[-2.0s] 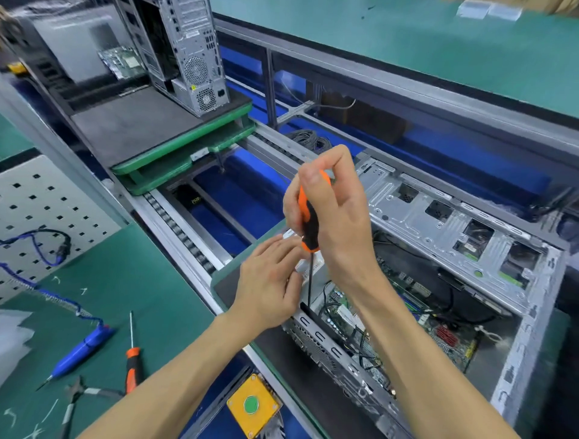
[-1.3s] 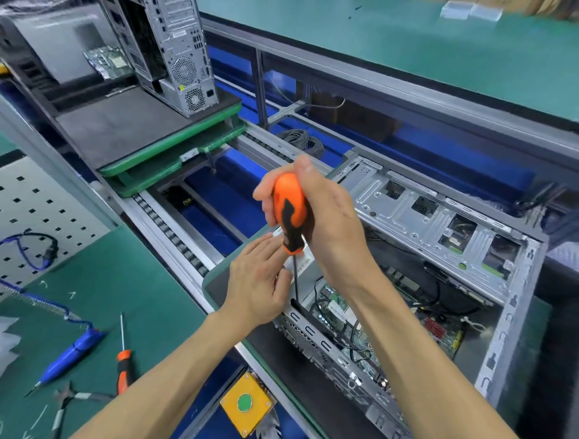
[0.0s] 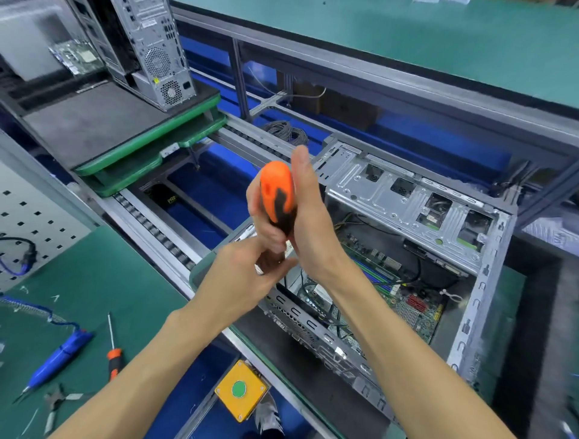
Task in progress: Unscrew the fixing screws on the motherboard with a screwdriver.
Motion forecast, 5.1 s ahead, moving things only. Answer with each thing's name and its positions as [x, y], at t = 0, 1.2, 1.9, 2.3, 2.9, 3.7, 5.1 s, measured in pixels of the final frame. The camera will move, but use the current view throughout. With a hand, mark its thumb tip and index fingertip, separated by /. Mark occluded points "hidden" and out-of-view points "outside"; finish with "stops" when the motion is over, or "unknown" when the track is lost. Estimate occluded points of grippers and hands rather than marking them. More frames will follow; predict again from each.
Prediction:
long screwdriver with orange and black handle: [280, 237] [271, 236] [269, 237] [256, 166] [331, 28] [491, 141] outside
black internal cable bundle: [334, 323] [334, 323] [334, 323] [334, 323] [334, 323] [334, 323] [347, 341]
left hand: [298, 261]/[287, 259] [296, 263]/[291, 263] [290, 271]/[284, 269] [290, 224]/[285, 223] [399, 138]/[395, 149] [503, 239]/[497, 249] [368, 326]/[366, 339]
right hand: [289, 140]/[252, 217] [332, 180]/[286, 218] [329, 195]/[302, 232] [332, 216]/[312, 237] [425, 219]/[426, 257] [543, 414]/[493, 407] outside

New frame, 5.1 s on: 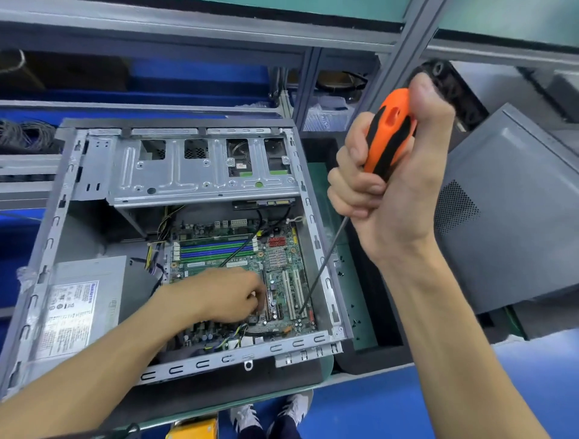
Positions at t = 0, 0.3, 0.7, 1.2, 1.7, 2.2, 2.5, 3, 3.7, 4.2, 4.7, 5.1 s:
long screwdriver with orange and black handle: [366, 186] [361, 194] [348, 210] [317, 231] [314, 250] [305, 297] [310, 299] [315, 302] [318, 321] [318, 299] [307, 298] [308, 308]
black internal cable bundle: [249, 324] [242, 336] [254, 301] [246, 309] [249, 310] [242, 319] stops
left hand: [255, 298]/[261, 308] [268, 344]/[263, 327] [249, 305]/[239, 305] [241, 310]/[238, 307] [242, 314]/[237, 310] [264, 245]/[283, 259] [329, 230]/[381, 222] [330, 258]/[355, 250] [355, 290]/[349, 232] [350, 275]/[376, 212] [357, 276]/[386, 216] [375, 278]/[399, 207]
right hand: [409, 88]/[364, 161] [403, 103]/[359, 174] [387, 120]/[351, 194] [350, 153]/[317, 227] [333, 170]/[313, 251] [304, 222]/[284, 286] [244, 226]/[255, 286] [256, 315]/[293, 325] [262, 318]/[280, 314] [282, 310]/[304, 309] [271, 316]/[301, 318] [270, 326]/[299, 322]

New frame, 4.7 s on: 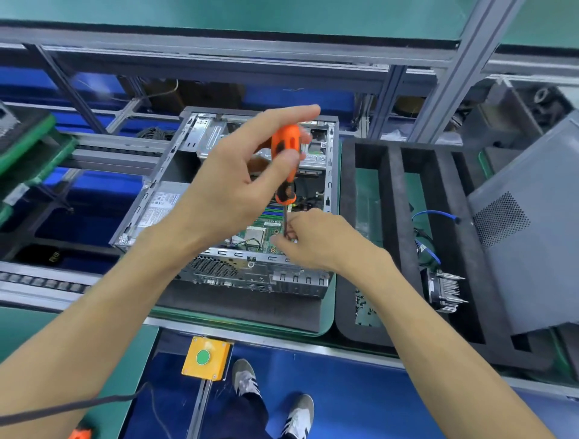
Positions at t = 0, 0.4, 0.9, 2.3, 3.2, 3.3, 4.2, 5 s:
long screwdriver with orange and black handle: [286, 199] [285, 205] [298, 205] [350, 121] [452, 57] [476, 65] [461, 79] [353, 172]
black internal cable bundle: [265, 265] [265, 265] [265, 265] [265, 265] [265, 265] [265, 265] [265, 265] [291, 266]
left hand: [296, 154]/[316, 119] [303, 151]/[327, 115] [318, 160]/[346, 141] [279, 160]/[293, 183] [319, 165]/[326, 171] [349, 169]/[363, 186] [309, 180]/[322, 185] [281, 255]/[281, 263]
right hand: [271, 230]/[295, 242] [269, 237]/[292, 244] [272, 233]/[305, 247] [309, 149]/[309, 184] [405, 91]/[396, 146] [427, 98]/[417, 154] [380, 105]/[369, 151] [332, 154]/[331, 201]

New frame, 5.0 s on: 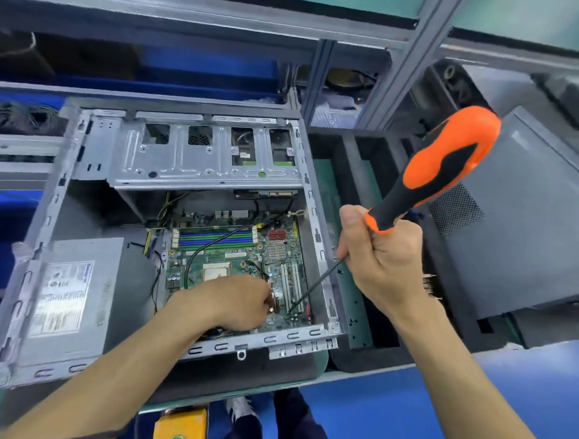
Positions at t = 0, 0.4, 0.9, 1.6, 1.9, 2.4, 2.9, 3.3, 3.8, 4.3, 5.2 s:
long screwdriver with orange and black handle: [378, 223] [352, 236] [346, 247] [352, 255] [353, 256] [358, 258] [362, 260] [367, 261] [355, 272] [353, 263] [360, 309]
black internal cable bundle: [269, 303] [268, 304] [269, 304] [269, 304] [268, 304] [268, 304] [268, 304] [268, 304] [268, 305] [234, 325] hidden
left hand: [261, 303]/[260, 308] [257, 307]/[262, 309] [256, 308]/[260, 309] [257, 307]/[260, 308] [257, 307]/[261, 309] [255, 306]/[260, 310] [255, 306]/[259, 309] [255, 306]/[259, 309] [256, 307]/[259, 311] [310, 188]/[338, 187] [439, 209]/[348, 215]
right hand: [354, 204]/[342, 254] [330, 219]/[329, 267] [322, 227]/[328, 272] [327, 233]/[331, 278] [329, 234]/[332, 280] [333, 234]/[336, 279] [336, 237]/[338, 281] [341, 238]/[340, 282] [332, 250]/[329, 283] [331, 253]/[327, 291] [338, 283]/[370, 261]

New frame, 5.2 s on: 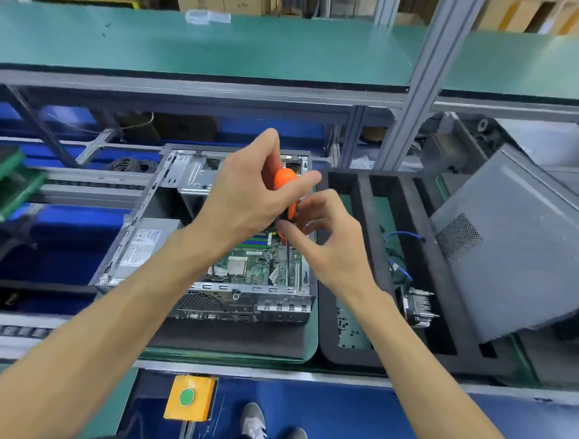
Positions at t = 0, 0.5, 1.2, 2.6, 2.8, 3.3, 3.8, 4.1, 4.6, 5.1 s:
long screwdriver with orange and black handle: [286, 234] [295, 240] [306, 244] [307, 235] [306, 235] [312, 235] [309, 236] [318, 247] [332, 207] [349, 153]
left hand: [317, 172]/[272, 174] [303, 193]/[320, 172] [323, 213]/[322, 190] [330, 198]/[346, 171] [335, 191]/[339, 174] [338, 194]/[351, 184] [340, 192]/[348, 185] [317, 166]/[332, 165] [274, 214]/[284, 235] [276, 237]/[275, 261]
right hand: [278, 222]/[299, 212] [300, 224]/[292, 211] [286, 241]/[290, 226] [291, 252]/[312, 262] [291, 248]/[321, 267] [293, 262]/[310, 265] [284, 257]/[299, 262] [294, 274]/[293, 266] [296, 218]/[305, 252] [307, 164]/[298, 198]

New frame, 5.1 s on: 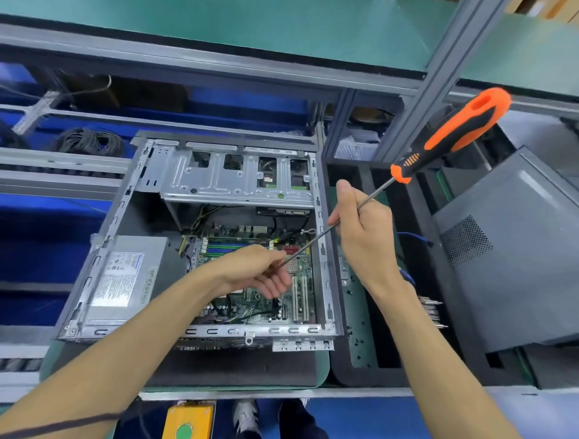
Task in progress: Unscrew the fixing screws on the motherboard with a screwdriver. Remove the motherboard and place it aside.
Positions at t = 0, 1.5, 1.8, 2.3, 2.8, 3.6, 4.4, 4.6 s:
long screwdriver with orange and black handle: [401, 173] [419, 161] [339, 153] [326, 161] [383, 251] [365, 317] [354, 356] [354, 356]
left hand: [285, 254]/[286, 284] [346, 208]/[361, 216] [268, 209]/[285, 218] [247, 223]/[260, 228] [360, 236]/[378, 249] [366, 273]/[383, 288] [231, 241]/[240, 232] [243, 239]/[247, 238]
right hand: [342, 181]/[330, 225] [392, 185]/[392, 219] [333, 174]/[331, 206] [336, 192]/[328, 209] [385, 268]/[385, 290] [363, 324]/[368, 330] [307, 214]/[320, 185] [310, 214]/[321, 187]

